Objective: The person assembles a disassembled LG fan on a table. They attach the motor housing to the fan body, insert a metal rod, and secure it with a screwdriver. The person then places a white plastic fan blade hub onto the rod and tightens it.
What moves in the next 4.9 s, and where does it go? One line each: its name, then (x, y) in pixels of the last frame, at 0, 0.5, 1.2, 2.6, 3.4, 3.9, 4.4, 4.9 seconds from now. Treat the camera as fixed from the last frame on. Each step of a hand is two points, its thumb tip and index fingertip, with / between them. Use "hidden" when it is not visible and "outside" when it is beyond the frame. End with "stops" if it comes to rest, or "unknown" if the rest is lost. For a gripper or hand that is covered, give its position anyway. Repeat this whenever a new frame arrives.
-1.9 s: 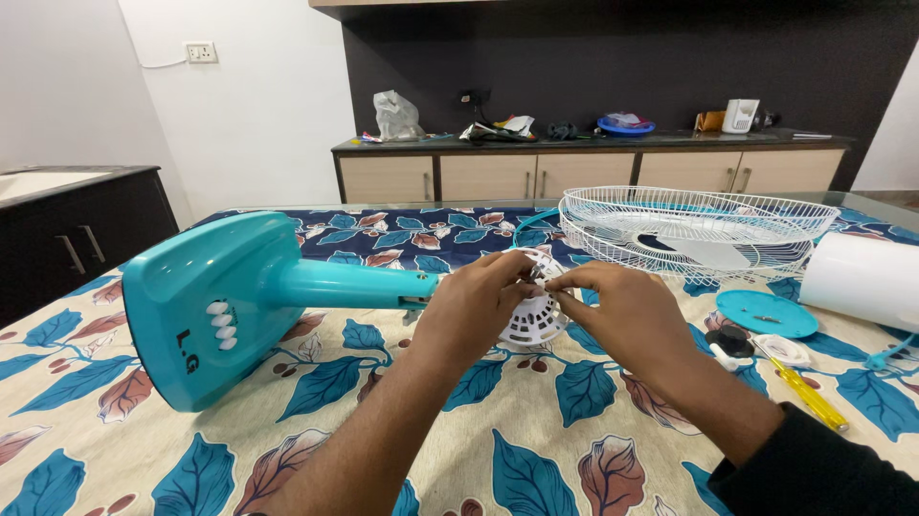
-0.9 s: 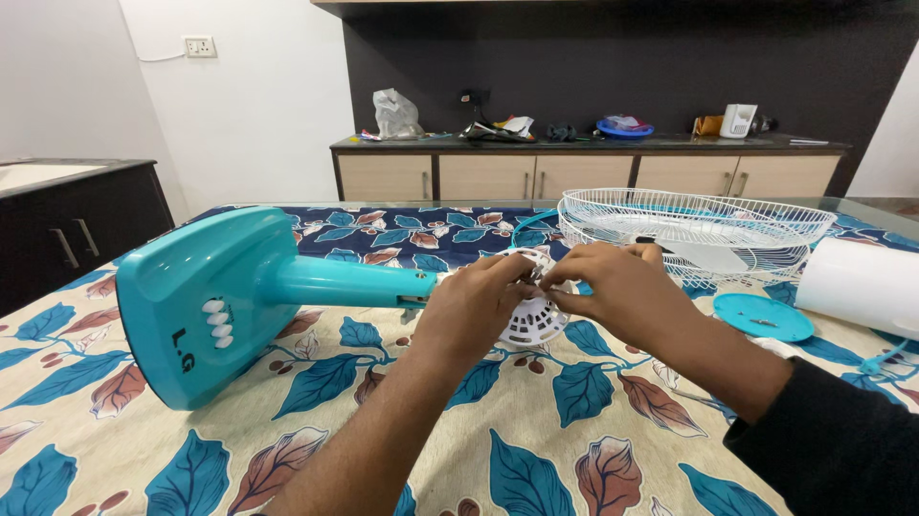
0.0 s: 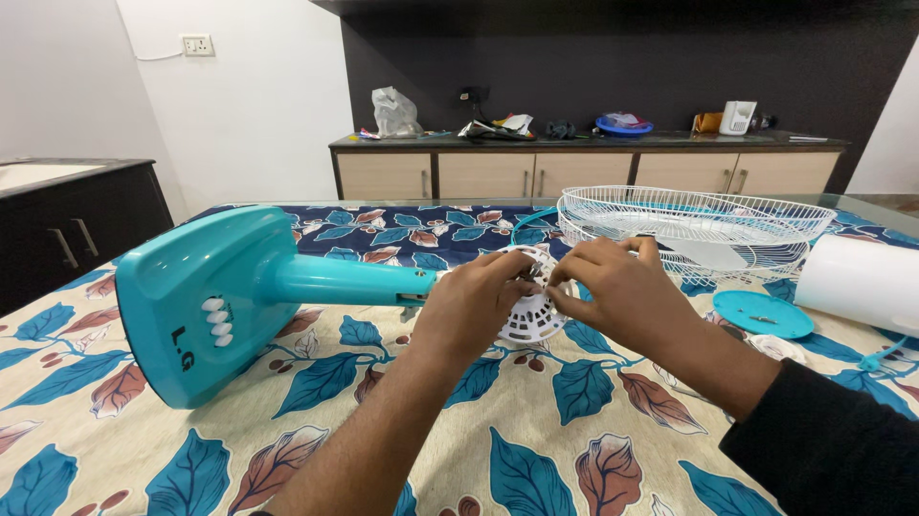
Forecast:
left hand: (527, 284)/(528, 270) (526, 285)/(527, 271) (537, 289)/(533, 262) (541, 375)/(531, 280) (541, 371)/(535, 277) (538, 370)/(532, 277) (540, 368)/(529, 275) (543, 316)/(531, 279)
right hand: (553, 301)/(559, 287) (548, 300)/(563, 289) (522, 352)/(530, 291) (531, 335)/(546, 281) (533, 340)/(544, 291) (532, 341)/(544, 294) stops

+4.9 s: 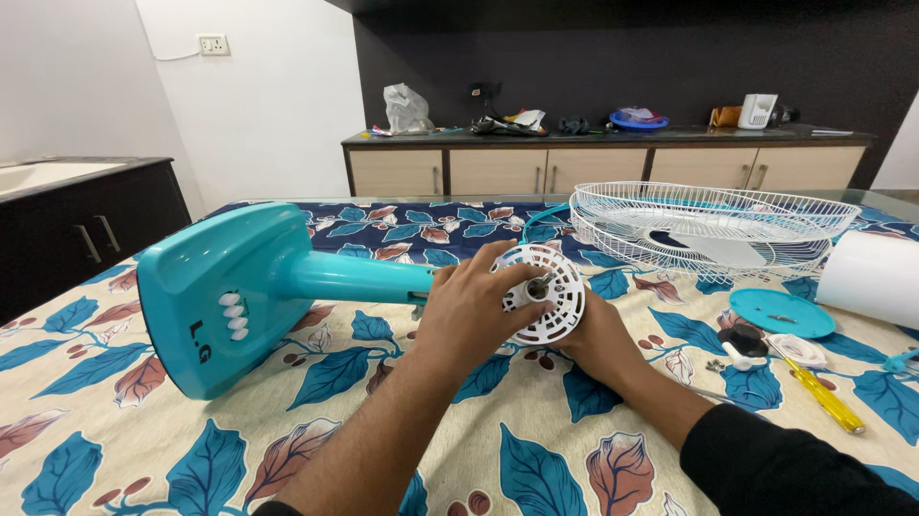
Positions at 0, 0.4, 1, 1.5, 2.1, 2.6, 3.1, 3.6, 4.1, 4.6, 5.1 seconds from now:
fan motor with metal shaft: (537, 305) (533, 312) (524, 335) stops
left hand: (549, 312)/(537, 275) (547, 303)/(528, 271) (544, 289)/(515, 261) (543, 290)/(517, 263) (546, 290)/(515, 261) (544, 291)/(516, 261) stops
right hand: (538, 338)/(548, 297) (538, 334)/(553, 279) (575, 323)/(571, 285) (560, 269)/(542, 266) (548, 280)/(538, 269) (558, 275)/(549, 270) (556, 267)/(543, 261) (563, 271)/(547, 270) (550, 282)/(537, 278) stops

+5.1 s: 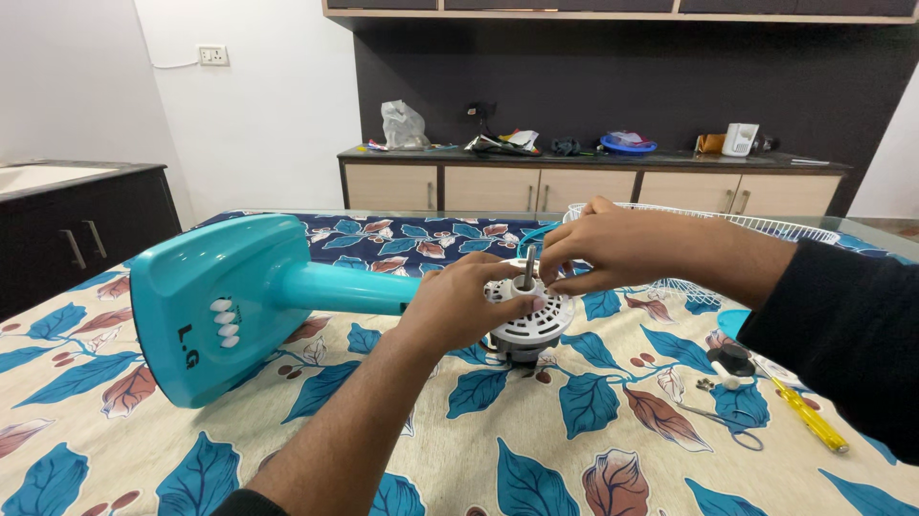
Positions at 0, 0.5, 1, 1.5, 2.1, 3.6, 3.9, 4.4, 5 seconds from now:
small metal screw: hidden hidden hidden hidden hidden (545, 290) (545, 281) (545, 267) (549, 298)
left hand: (543, 310)/(519, 279) (543, 307)/(520, 278) (553, 354)/(522, 272) (548, 344)/(516, 264) (542, 354)/(515, 265) stops
right hand: (552, 297)/(536, 288) (564, 249)/(557, 241) (549, 351)/(549, 284) (547, 343)/(542, 305) (547, 347)/(539, 311) (554, 293)/(546, 284) (547, 289)/(546, 281) (552, 264)/(547, 263) (557, 282)/(558, 272)

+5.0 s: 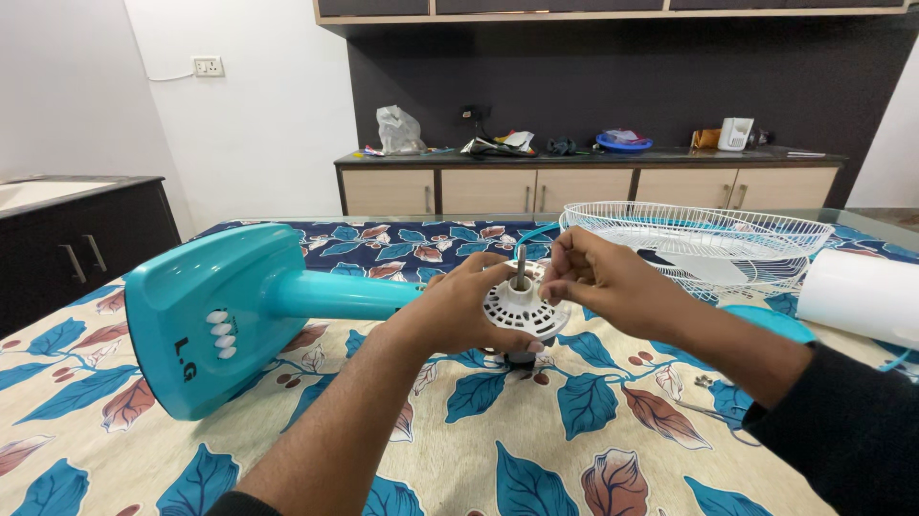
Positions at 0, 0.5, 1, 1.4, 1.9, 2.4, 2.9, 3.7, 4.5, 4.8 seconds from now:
small metal screw: (544, 300) hidden hidden hidden hidden hidden (529, 315) hidden hidden hidden
right hand: (551, 284)/(552, 274) (529, 310)/(544, 293) (524, 313)/(544, 302) (531, 323)/(541, 307) (535, 320)/(548, 308) (535, 319)/(550, 307) (535, 316)/(531, 301) (529, 318)/(525, 305) (546, 314)/(527, 302) (538, 324)/(522, 307)

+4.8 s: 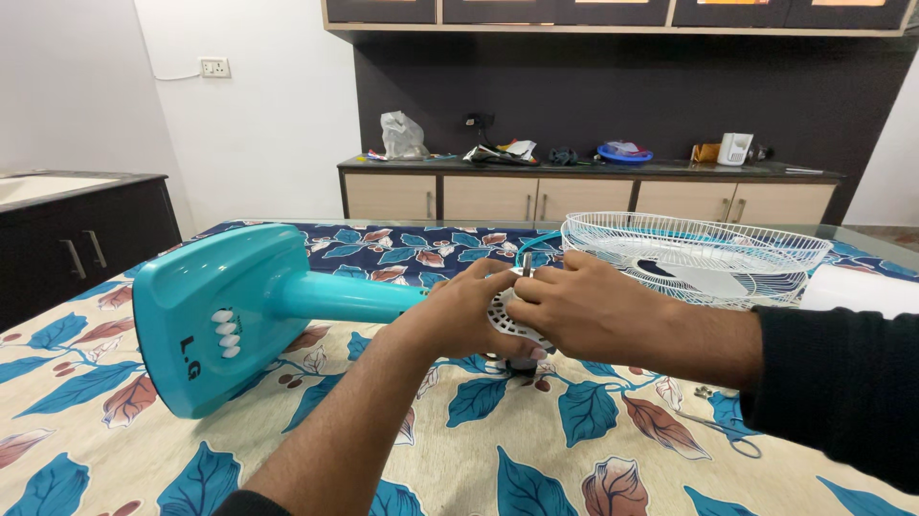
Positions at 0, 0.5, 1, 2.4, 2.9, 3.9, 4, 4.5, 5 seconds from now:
yellow-handled screwdriver: hidden (817, 439) (817, 439) (812, 421) (728, 242) (560, 272) (559, 273) stops
left hand: (536, 364)/(513, 278) (538, 366)/(515, 279) (538, 364)/(512, 276) (526, 292)/(518, 282) (533, 306)/(523, 281) (516, 320)/(521, 281) stops
right hand: (540, 330)/(525, 313) (541, 319)/(530, 310) (531, 329)/(536, 317) (804, 424)/(823, 422) (746, 233)/(722, 249) (564, 264)/(560, 262) (558, 268)/(556, 262) (560, 272)/(551, 262) (560, 267)/(537, 231)

